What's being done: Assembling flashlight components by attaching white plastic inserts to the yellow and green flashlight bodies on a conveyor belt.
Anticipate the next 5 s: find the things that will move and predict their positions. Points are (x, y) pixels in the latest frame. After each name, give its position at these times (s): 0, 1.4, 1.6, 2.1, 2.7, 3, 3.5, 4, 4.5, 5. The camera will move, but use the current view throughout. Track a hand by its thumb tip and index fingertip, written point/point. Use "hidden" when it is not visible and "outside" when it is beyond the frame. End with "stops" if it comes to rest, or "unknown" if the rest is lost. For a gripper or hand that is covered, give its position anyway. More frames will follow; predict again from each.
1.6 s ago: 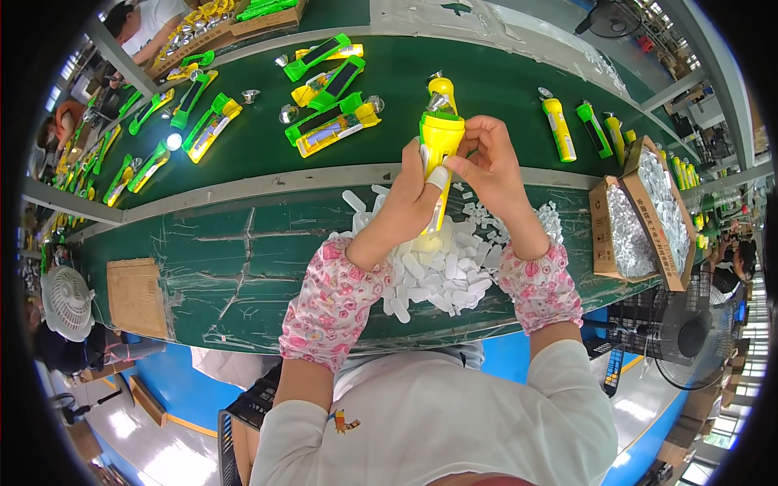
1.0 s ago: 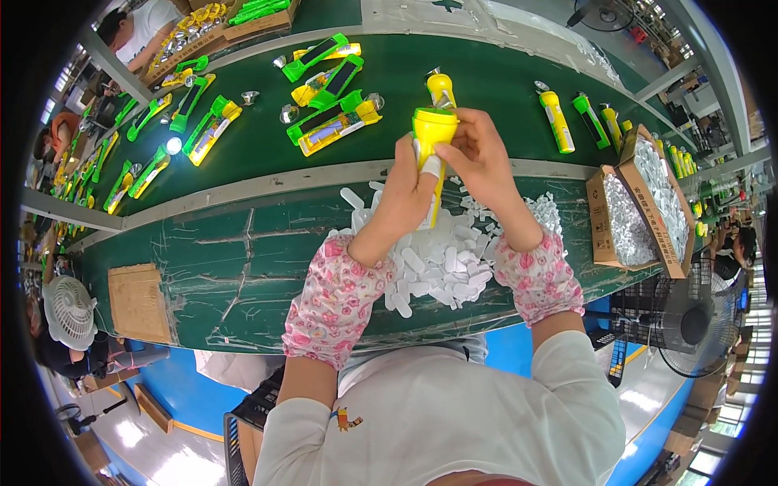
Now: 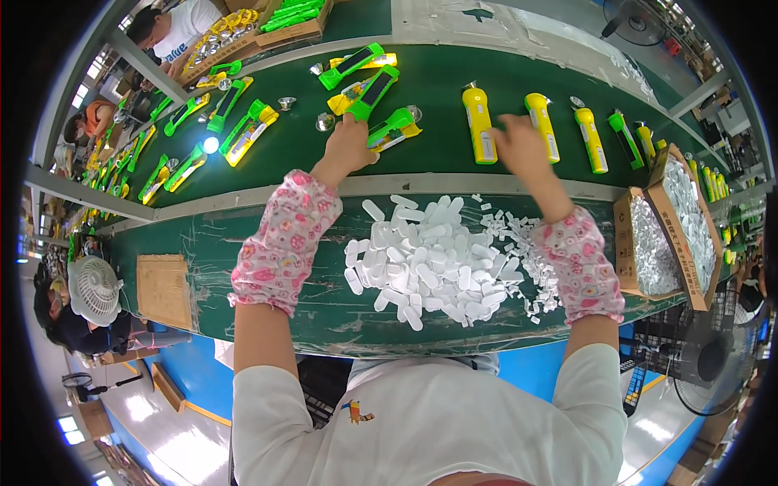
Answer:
yellow and green flashlight: (389, 131) (439, 173) (440, 180) (441, 189) (406, 172) (398, 172) (411, 165) (416, 167) (388, 164) (429, 168)
left hand: (370, 158)/(359, 128) (430, 146)/(452, 140) (424, 143)/(455, 131) (440, 153)/(457, 140) (409, 146)/(419, 140) (405, 149)/(414, 146) (437, 175)/(436, 140) (399, 139)/(414, 134) (375, 134)/(396, 143) (413, 148)/(435, 143)
right hand: (487, 133)/(501, 120) (475, 160)/(468, 146) (467, 149)/(458, 137) (455, 166)/(452, 139) (465, 180)/(458, 156) (443, 189)/(442, 160) (457, 186)/(455, 151) (434, 219)/(426, 174) (568, 210)/(567, 200) (545, 203)/(543, 195)

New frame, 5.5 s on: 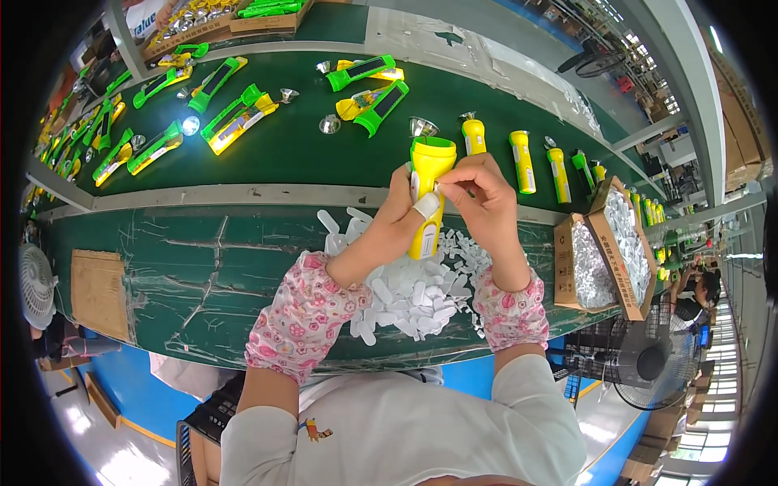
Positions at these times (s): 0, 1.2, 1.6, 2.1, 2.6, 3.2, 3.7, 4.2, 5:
yellow and green flashlight: (428, 197) (330, 132) (356, 141) (403, 135) stops
yellow and green flashlight: (374, 106) (424, 125) (481, 151) (414, 159) (387, 171) (425, 188) (424, 182) (400, 190) (403, 187)
white oval plastic insert: hidden hidden hidden hidden hidden (436, 166) (421, 177) hidden hidden
left hand: (431, 198)/(426, 170) (333, 112)/(340, 117) (357, 121)/(360, 123) (381, 140)/(411, 150) (365, 141)/(391, 141) (394, 161)/(416, 148) (407, 171)/(413, 155) (381, 165)/(388, 159) (376, 154)/(396, 155)
right hand: (443, 188)/(445, 179) (451, 144)/(446, 120) (490, 178)/(499, 150) (421, 194)/(444, 157) (426, 248)/(421, 238) (450, 169)/(447, 157) (429, 189)/(442, 149) (427, 201)/(420, 176) (411, 223)/(415, 178)

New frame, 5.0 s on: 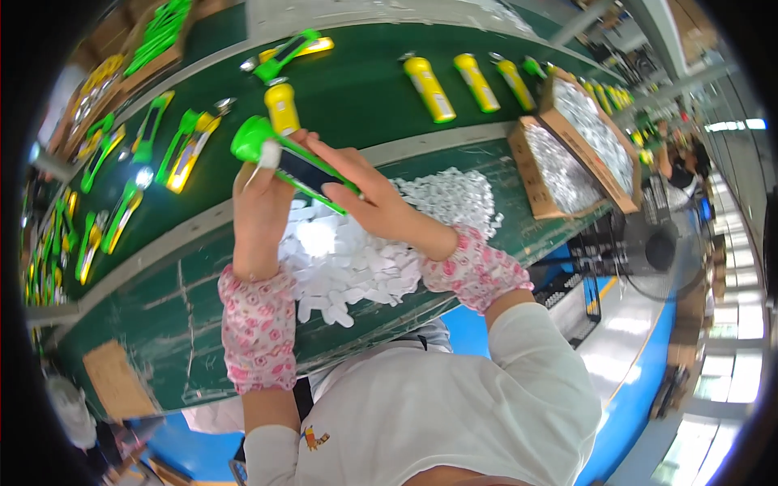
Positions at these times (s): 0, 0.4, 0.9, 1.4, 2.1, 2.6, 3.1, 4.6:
yellow and green flashlight: (298, 165) (284, 179) (316, 160) (326, 161) (268, 135) (275, 126) hidden (285, 114)
yellow and green flashlight: (289, 53) (289, 53) (289, 53) (289, 53) (305, 52) (323, 55) (275, 135) (295, 150)
left hand: (268, 143)/(293, 133) (267, 144)/(296, 145) (289, 144)/(318, 135) (322, 155)/(314, 137) (260, 119)/(259, 120) (272, 111)/(266, 114) (269, 132)/(280, 116) (267, 141)/(286, 119)
right hand: (330, 196)/(310, 150) (449, 169)/(440, 158) (405, 150)/(400, 146) (334, 143)/(327, 134) (329, 50)/(314, 28) (349, 81)/(359, 50) (328, 158)/(322, 131) (341, 146)/(335, 121)

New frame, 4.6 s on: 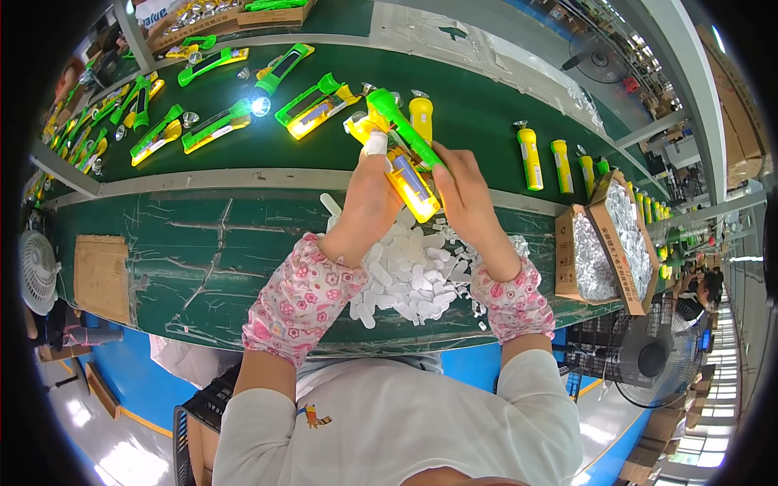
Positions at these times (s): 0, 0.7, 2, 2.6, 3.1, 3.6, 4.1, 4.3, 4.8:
yellow and green flashlight: (400, 154) (373, 160) (425, 168) (465, 204) (453, 194) (440, 182) (505, 138) (523, 145) (523, 145)
yellow and green flashlight: (316, 107) (316, 107) (316, 107) (316, 107) (316, 107) (316, 107) (361, 107) (359, 116) (298, 120)
small white plastic button: hidden hidden (495, 231) (482, 209) (447, 191) hidden hidden hidden hidden
left hand: (380, 136)/(400, 126) (366, 147)/(379, 135) (365, 137)/(389, 145) (437, 191)/(449, 182) (435, 203)/(430, 175) (418, 161)/(429, 155) (355, 129)/(328, 92) (355, 131)/(335, 101) (290, 107)/(309, 115)
right hand: (441, 169)/(439, 147) (424, 181)/(415, 158) (497, 235)/(498, 228) (482, 203)/(486, 198) (448, 192)/(469, 160) (409, 220)/(431, 168) (490, 153)/(506, 143) (429, 147)/(436, 135) (327, 212)/(335, 200)

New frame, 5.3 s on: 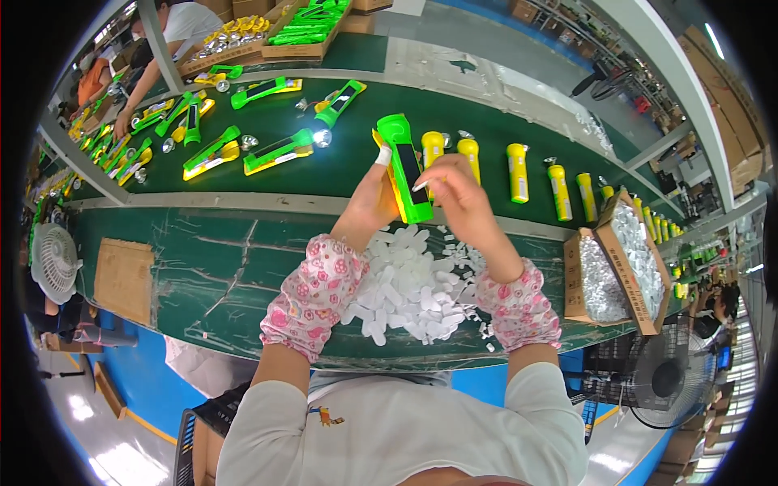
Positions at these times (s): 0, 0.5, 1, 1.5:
yellow and green flashlight: (402, 168) (446, 188) (449, 193) (431, 182)
white oval plastic insert: (421, 185) (442, 179) (445, 192) hidden
left hand: (380, 145)/(412, 149) (420, 165)/(448, 158) (438, 183)/(441, 169) (391, 154)/(410, 139)
right hand: (429, 184)/(420, 180) (444, 182)/(445, 165) (446, 194)/(449, 176) (435, 227)/(449, 182)

